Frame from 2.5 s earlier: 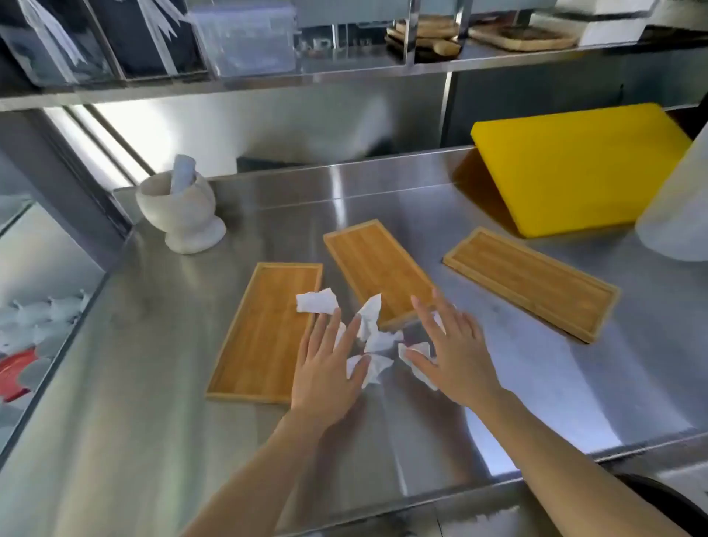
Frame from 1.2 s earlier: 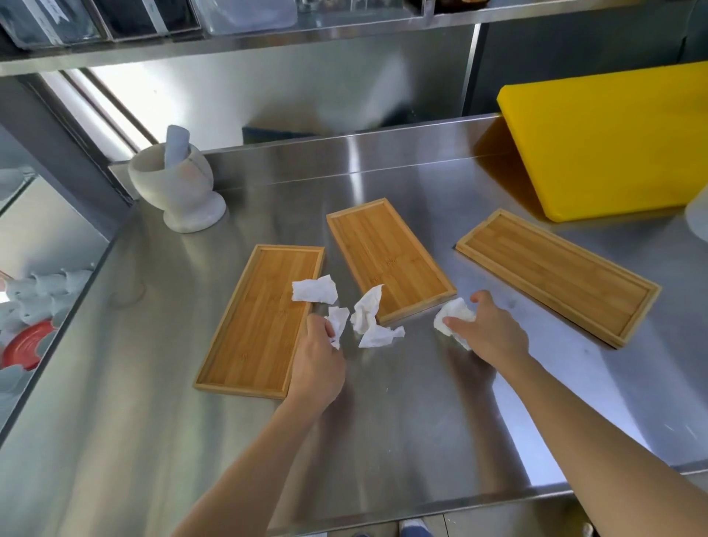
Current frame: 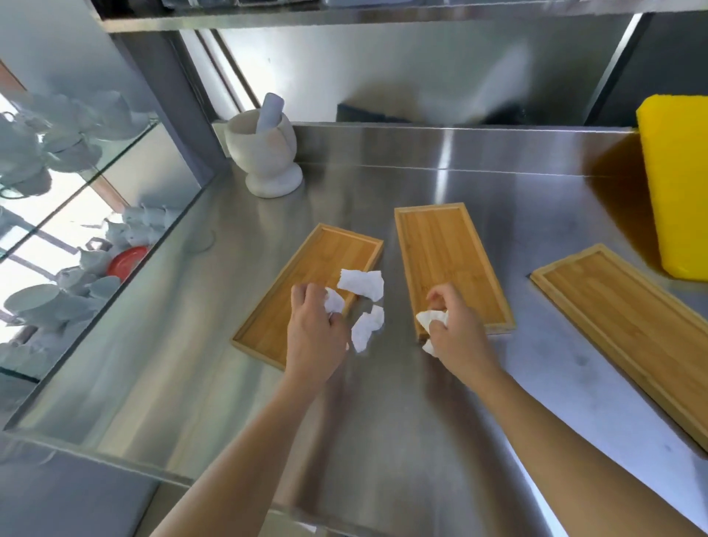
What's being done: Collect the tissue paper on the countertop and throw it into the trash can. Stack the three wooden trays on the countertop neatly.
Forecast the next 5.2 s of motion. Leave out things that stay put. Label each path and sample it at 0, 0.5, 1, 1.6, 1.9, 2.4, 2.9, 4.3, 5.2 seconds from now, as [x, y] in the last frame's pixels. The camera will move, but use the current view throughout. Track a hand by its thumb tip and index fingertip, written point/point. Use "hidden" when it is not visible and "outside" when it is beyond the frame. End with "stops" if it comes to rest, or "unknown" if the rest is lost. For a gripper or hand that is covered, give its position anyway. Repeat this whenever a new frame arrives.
crumpled white tissue paper: [333, 300] [345, 278] [372, 289] [404, 337] [523, 433] outside outside outside outside
crumpled white tissue paper: [430, 324] [369, 342] [410, 339] [510, 415] outside outside outside outside outside
left hand: [326, 312]/[329, 306] [357, 279]/[341, 247] [372, 287]/[362, 270] [401, 336]/[390, 343] [546, 448]/[519, 448] outside outside outside outside
right hand: [434, 317]/[423, 300] [375, 334]/[366, 321] [408, 339]/[421, 347] [517, 420]/[501, 395] outside outside outside outside unknown

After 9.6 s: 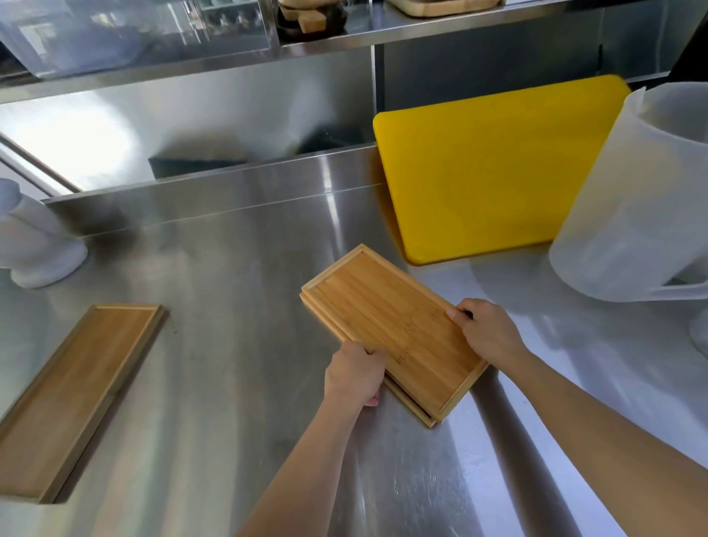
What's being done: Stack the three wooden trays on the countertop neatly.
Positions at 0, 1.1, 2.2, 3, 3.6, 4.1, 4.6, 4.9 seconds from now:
rectangular wooden tray: [395, 329] [395, 332] [283, 319] outside [9, 397] [16, 391] [10, 389] [7, 390]
rectangular wooden tray: [391, 343] [394, 345] [291, 331] [16, 399] [32, 403] [38, 396] [34, 395] [32, 396]
left hand: [379, 346]/[372, 362] [368, 340]/[367, 338] [248, 331]/[252, 313] outside/[4, 371] outside/[21, 387] [7, 403]/[28, 392] [3, 391]/[30, 383] outside/[31, 374]
right hand: [450, 303]/[451, 314] [441, 323]/[436, 313] [334, 326]/[336, 310] [13, 445]/[43, 419] [32, 430]/[76, 409] [38, 437]/[74, 415] [27, 437]/[67, 405] [21, 438]/[64, 399]

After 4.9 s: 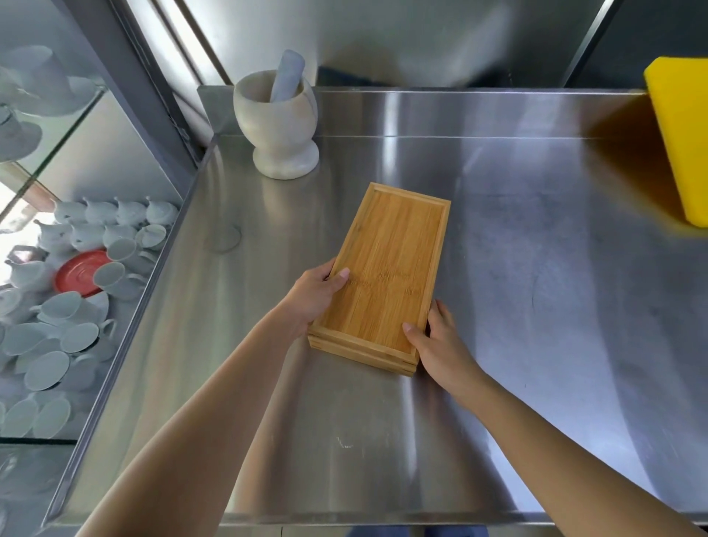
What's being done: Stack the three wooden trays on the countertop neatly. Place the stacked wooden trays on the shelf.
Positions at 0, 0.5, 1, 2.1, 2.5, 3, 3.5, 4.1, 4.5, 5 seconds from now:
rectangular wooden tray: [385, 270] [383, 271] [385, 278] [394, 275] [406, 271] [462, 205] outside outside outside outside
rectangular wooden tray: [384, 281] [382, 281] [384, 289] [394, 286] [405, 283] [459, 220] outside outside outside outside
rectangular wooden tray: [362, 358] [371, 331] [375, 340] [389, 337] [402, 335] [455, 277] [604, 48] outside outside outside
left hand: [349, 265]/[357, 261] [352, 280]/[338, 289] [356, 282]/[344, 303] [357, 279]/[352, 275] [370, 276]/[361, 267] [421, 211]/[418, 196] outside outside outside outside
right hand: [402, 317]/[410, 290] [400, 311]/[397, 301] [418, 314]/[410, 309] [438, 306]/[440, 293] [455, 303]/[457, 288] [520, 234]/[509, 221] outside outside outside outside

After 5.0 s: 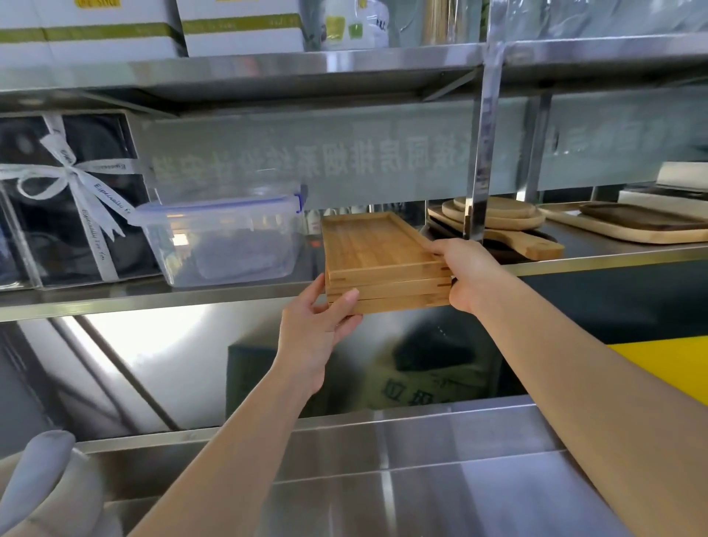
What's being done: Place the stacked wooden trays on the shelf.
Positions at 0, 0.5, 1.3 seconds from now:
rectangular wooden tray: [378, 244] [380, 244] [370, 231]
rectangular wooden tray: [388, 288] [389, 290] [373, 264]
rectangular wooden tray: [392, 302] [390, 304] [374, 279]
left hand: [356, 291]/[344, 269] [342, 269]/[328, 258] [337, 264]/[332, 275]
right hand: [421, 241]/[422, 245] [438, 273]/[429, 251] [415, 256]/[414, 247]

